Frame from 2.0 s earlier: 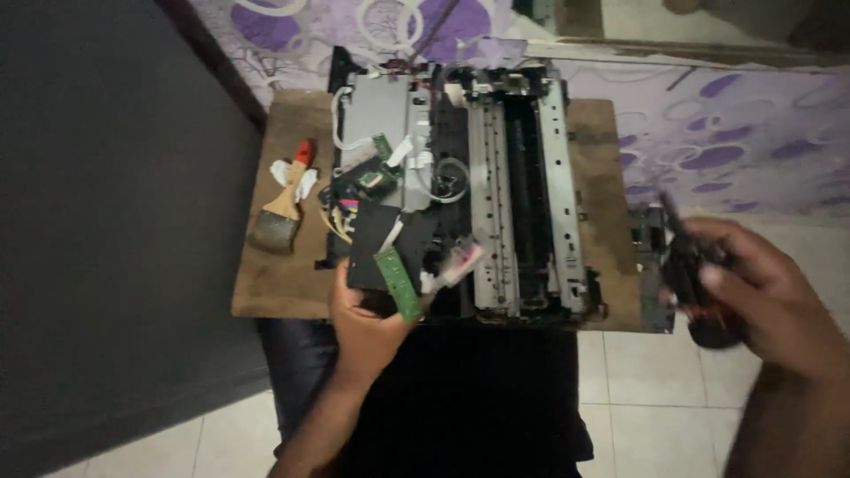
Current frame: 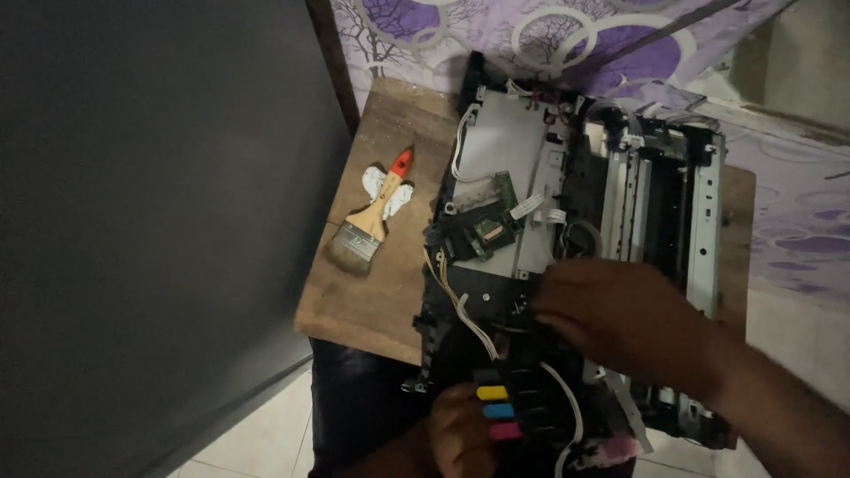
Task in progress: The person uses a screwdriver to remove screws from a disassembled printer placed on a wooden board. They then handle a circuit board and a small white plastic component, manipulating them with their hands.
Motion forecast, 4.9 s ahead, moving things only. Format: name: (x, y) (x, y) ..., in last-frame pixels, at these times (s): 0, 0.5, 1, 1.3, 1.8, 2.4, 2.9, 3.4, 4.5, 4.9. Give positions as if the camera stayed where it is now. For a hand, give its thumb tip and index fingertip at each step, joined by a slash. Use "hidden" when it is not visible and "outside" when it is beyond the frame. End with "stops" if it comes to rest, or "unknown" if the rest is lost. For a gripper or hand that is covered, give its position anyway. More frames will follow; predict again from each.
black ink cartridge assembly with attached circuit board: hidden hidden hidden (533, 369) (524, 340) (566, 376) (562, 382) (566, 395) (553, 388) (544, 378)
right hand: (546, 321)/(535, 315) (504, 308)/(497, 293) (490, 309)/(489, 293) (521, 304)/(518, 295) (698, 446)/(707, 429) (620, 438)/(621, 419) (625, 440)/(626, 425) (628, 445)/(631, 423) (610, 429)/(608, 412) (609, 426)/(611, 413)

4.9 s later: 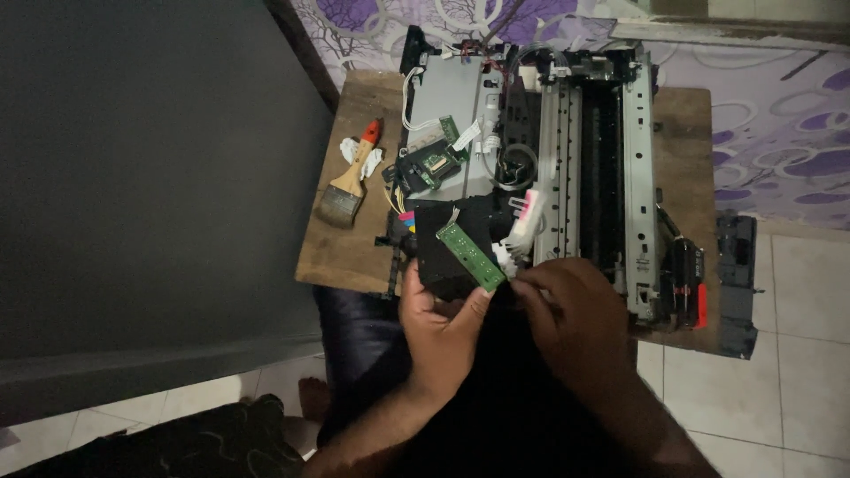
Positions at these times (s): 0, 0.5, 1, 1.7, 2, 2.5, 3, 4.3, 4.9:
black and red electric screwdriver: (685, 274) (685, 274) (708, 278) (660, 383) (617, 346) (602, 348) (597, 322) (619, 301) (629, 298)
left hand: (489, 286)/(450, 248) (482, 282)/(435, 243) (483, 280)/(443, 238) (499, 289)/(429, 238) (502, 289)/(434, 237) (500, 289)/(438, 237) (502, 293)/(442, 234) stops
right hand: (522, 286)/(526, 277) (698, 279)/(729, 248) (728, 249)/(715, 236) (661, 336)/(622, 302) (594, 350)/(571, 297) (583, 356)/(554, 303) (595, 353)/(563, 294) (617, 334)/(618, 298) (618, 334)/(623, 282)

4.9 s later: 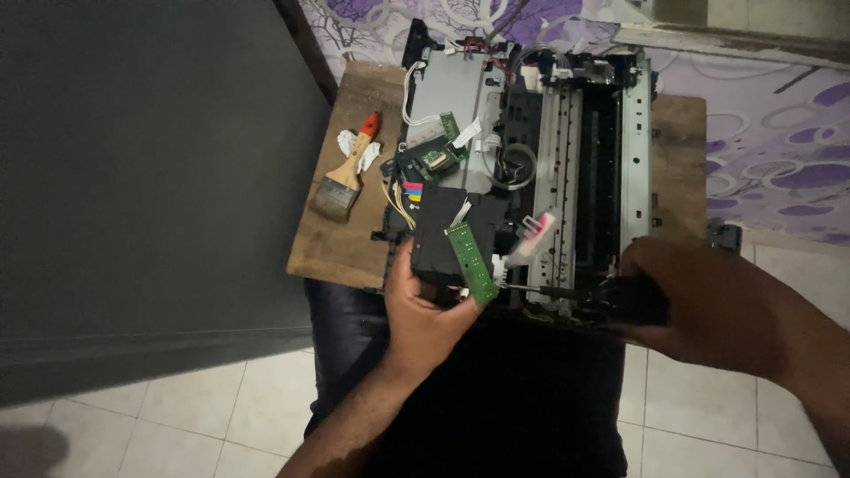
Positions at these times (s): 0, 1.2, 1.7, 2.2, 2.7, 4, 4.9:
black and red electric screwdriver: (627, 300) (621, 302) (621, 303) (616, 300) (619, 299) (619, 313) (608, 312)
left hand: (491, 283)/(449, 233) (485, 282)/(442, 233) (483, 283)/(439, 231) (484, 283)/(438, 231) (482, 283)/(442, 234) (484, 284)/(440, 232) (473, 284)/(424, 227)
right hand: (613, 336)/(619, 285) (615, 336)/(605, 278) (614, 334)/(603, 274) (614, 328)/(597, 291) (616, 322)/(596, 282) (605, 360)/(589, 277) (595, 328)/(549, 284)

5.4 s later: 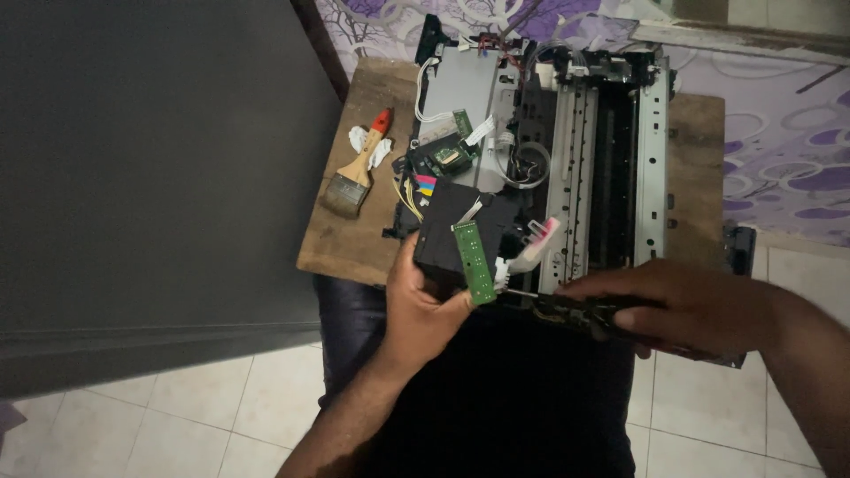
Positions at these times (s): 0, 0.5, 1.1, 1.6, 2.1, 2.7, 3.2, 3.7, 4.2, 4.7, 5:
black and red electric screwdriver: (622, 319) (615, 319) (638, 336) (597, 325) (611, 350) (624, 371) (592, 400) (774, 382) (706, 286) (690, 235) (682, 255)
black ink cartridge assembly with attached circuit board: (461, 231) (460, 227) (462, 227) (473, 230) (468, 231) (470, 231) (462, 231) (458, 237) (447, 236) (447, 260) (449, 261)
left hand: (490, 283)/(454, 227) (483, 284)/(446, 224) (480, 282)/(448, 229) (489, 285)/(459, 228) (485, 288)/(449, 226) (487, 289)/(450, 227) (484, 282)/(453, 232) (467, 287)/(448, 248) (459, 284)/(444, 259) (457, 298)/(443, 295) (456, 293)/(442, 296)
right hand: (616, 317)/(561, 289) (599, 341)/(547, 290) (606, 321)/(548, 296) (571, 322)/(547, 312) (565, 315)/(565, 327) (555, 306)/(558, 338) (653, 345)/(638, 368) (836, 300)/(775, 339) (714, 231)/(707, 209) (669, 239)/(682, 218) (700, 234)/(726, 202)

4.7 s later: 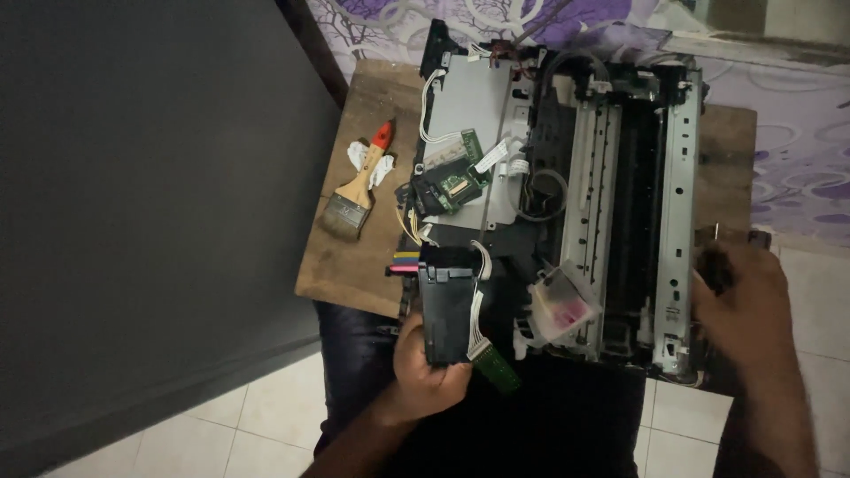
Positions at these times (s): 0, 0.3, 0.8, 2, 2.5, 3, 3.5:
black and red electric screwdriver: (717, 285) (709, 313) stops
black ink cartridge assembly with attached circuit board: (452, 303) (453, 306) (486, 316) (451, 349) (458, 328) (445, 337) (435, 343)
left hand: (462, 344)/(447, 342) (461, 342)/(446, 347) (468, 361)/(463, 353) (470, 410)/(391, 263) (474, 369)/(400, 291) (441, 379)/(393, 290) (406, 377)/(405, 302)
right hand: (689, 274)/(703, 249) (724, 274)/(754, 239) (540, 382)/(515, 253) (505, 419)/(540, 359) (487, 403)/(500, 400) (480, 422)/(501, 417) (515, 429)/(503, 418)

